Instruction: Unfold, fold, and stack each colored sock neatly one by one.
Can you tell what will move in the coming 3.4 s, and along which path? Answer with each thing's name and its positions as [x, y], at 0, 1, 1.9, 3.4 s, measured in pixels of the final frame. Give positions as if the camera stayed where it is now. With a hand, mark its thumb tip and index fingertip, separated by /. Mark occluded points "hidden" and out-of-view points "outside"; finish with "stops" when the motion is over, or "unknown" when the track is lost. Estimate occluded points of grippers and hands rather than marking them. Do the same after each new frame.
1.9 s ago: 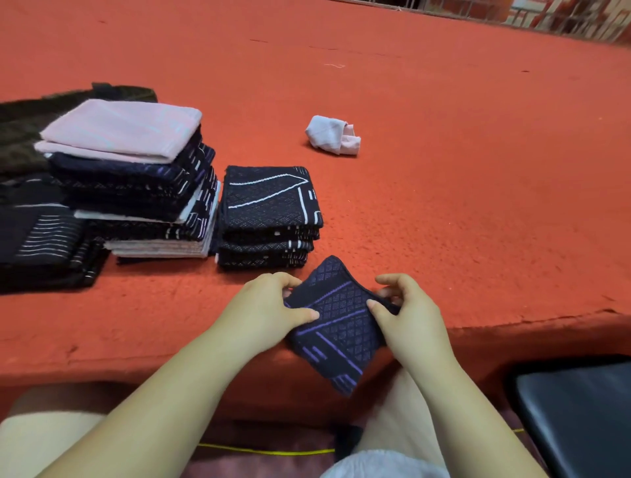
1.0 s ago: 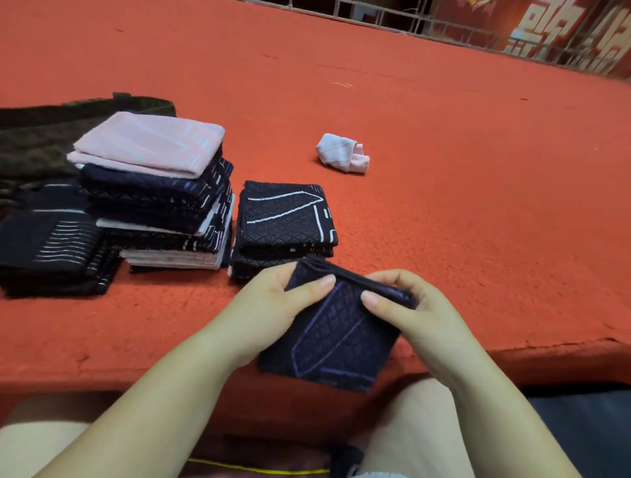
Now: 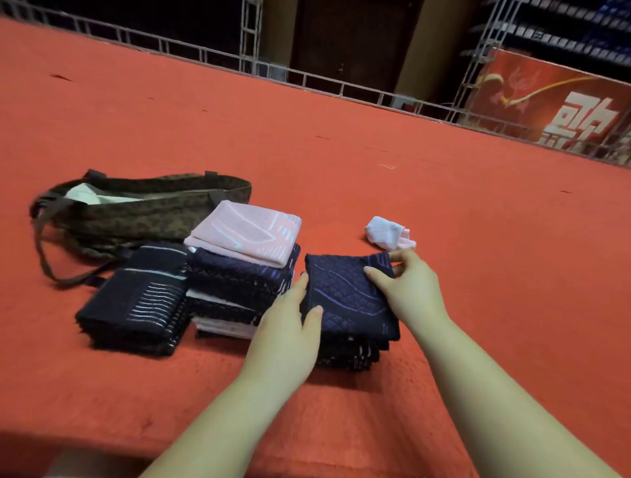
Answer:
pink sock with pale blue lines: [388, 235] [388, 235] [388, 235] [390, 251]
left hand: [316, 304]/[308, 263] [346, 295]/[359, 259] [378, 269]/[363, 246] [399, 239]/[389, 236]
right hand: [365, 267]/[380, 260] [376, 280]/[382, 247] [400, 298]/[403, 279] [412, 251]/[414, 256]

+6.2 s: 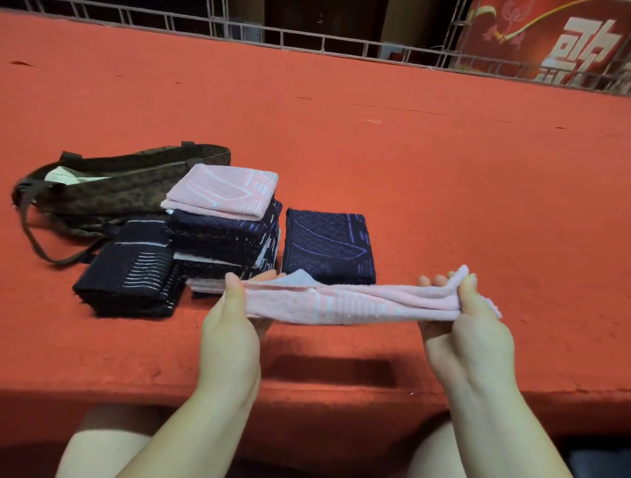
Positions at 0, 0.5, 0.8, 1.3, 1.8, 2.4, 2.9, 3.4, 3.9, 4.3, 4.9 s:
pink sock with pale blue lines: hidden hidden hidden [357, 337] [332, 360] [330, 355] [328, 352] [323, 353] [323, 364] [318, 365] [331, 363]

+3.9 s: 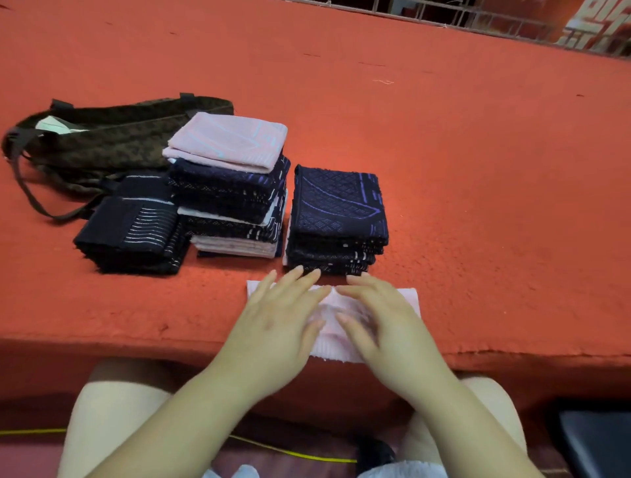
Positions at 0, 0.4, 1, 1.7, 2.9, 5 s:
pink sock with pale blue lines: [333, 322] [328, 324] [344, 321] [343, 337] [345, 327] [370, 248]
left hand: [318, 318]/[321, 294] [281, 346]/[283, 316] [272, 288]/[266, 282] [292, 316]/[293, 301] [259, 271]/[257, 263] [348, 234]/[363, 222]
right hand: [340, 314]/[335, 288] [365, 352]/[373, 284] [417, 296]/[431, 312] [305, 313]/[299, 293] [238, 374]/[273, 295] [407, 257]/[419, 226]

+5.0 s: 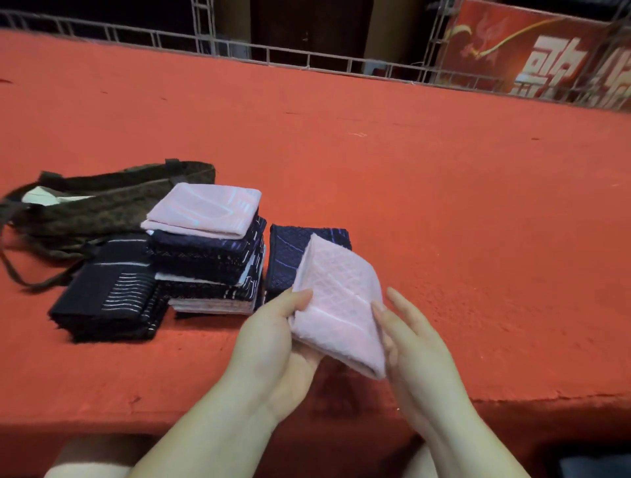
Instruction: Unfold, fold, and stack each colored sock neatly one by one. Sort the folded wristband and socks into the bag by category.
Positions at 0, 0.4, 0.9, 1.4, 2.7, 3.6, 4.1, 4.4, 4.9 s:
pink sock with pale blue lines: [337, 304] [326, 246] [334, 247] [318, 261] [309, 268] stops
bundle of folded pink and navy socks: [205, 217] [205, 217] [205, 217] [205, 217] [213, 214] [192, 207] [194, 145] [247, 166] [272, 149]
left hand: [315, 292]/[331, 278] [308, 247]/[285, 189] [315, 231]/[315, 183] [321, 258]/[301, 227] [209, 184]/[197, 170] [190, 187]/[183, 182] [167, 117]/[198, 167] [222, 151]/[243, 180] [260, 150]/[268, 155]
right hand: [370, 311]/[384, 278] [346, 240]/[376, 206] [337, 238]/[352, 203] [331, 254]/[339, 229] [267, 204]/[276, 212] [205, 193]/[208, 195] [230, 140]/[218, 145] [258, 151]/[254, 162] [267, 144]/[280, 146]

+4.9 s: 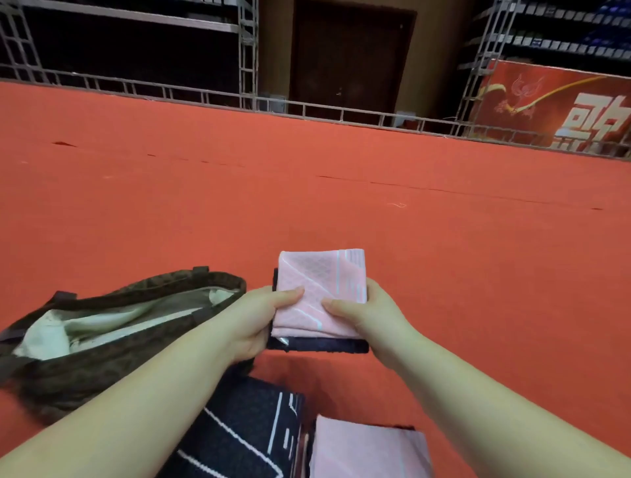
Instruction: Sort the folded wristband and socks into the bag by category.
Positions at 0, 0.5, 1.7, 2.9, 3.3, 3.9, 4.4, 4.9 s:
bundle of folded pink and navy socks: [319, 299] [287, 233] [169, 328] [185, 325] [193, 344] [198, 332] [193, 328] [180, 319]
bundle of dark socks with white lines: [242, 432] [242, 432] [242, 432] [242, 432] [242, 432] [242, 432] [242, 432] [234, 463]
leopard-print tote bag: [118, 335] [118, 335] [118, 335] [134, 337] [137, 332] [139, 332] [137, 332] [138, 324]
left hand: [305, 296]/[313, 298] [266, 225]/[273, 223] [157, 329]/[146, 312] [182, 321]/[179, 312] [211, 333]/[203, 338] [174, 335]/[169, 322] [192, 327]/[196, 319] [212, 390]/[194, 375]
right hand: [316, 304]/[328, 283] [299, 210]/[296, 219] [178, 312]/[201, 295] [232, 281]/[240, 284] [238, 288]/[244, 290] [239, 276]/[248, 280] [231, 282]/[238, 280] [257, 362]/[275, 354]

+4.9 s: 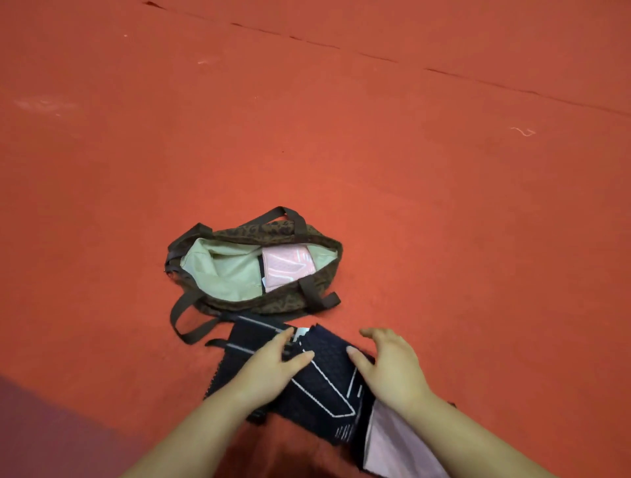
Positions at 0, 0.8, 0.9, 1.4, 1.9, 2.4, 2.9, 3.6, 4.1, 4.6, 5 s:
bundle of dark socks with white lines: [320, 382] [314, 383] [311, 383] [294, 350] [248, 247] [235, 278] [233, 271] stops
left hand: [314, 351]/[297, 325] [308, 374]/[307, 353] [316, 383]/[305, 348] [279, 322]/[289, 324] [227, 255]/[219, 230] [222, 284]/[210, 265] [180, 277]/[179, 291] [223, 254]/[223, 244] [221, 268]/[214, 250] [225, 221]/[215, 226] [245, 270]/[239, 248]
right hand: [347, 342]/[358, 326] [327, 385]/[344, 372] [329, 387]/[342, 371] [312, 332]/[313, 321] [256, 233]/[274, 223] [244, 272]/[254, 247] [211, 293]/[217, 275] [255, 262]/[266, 266] [286, 251]/[293, 245] [285, 208]/[292, 210] [263, 274]/[269, 242]

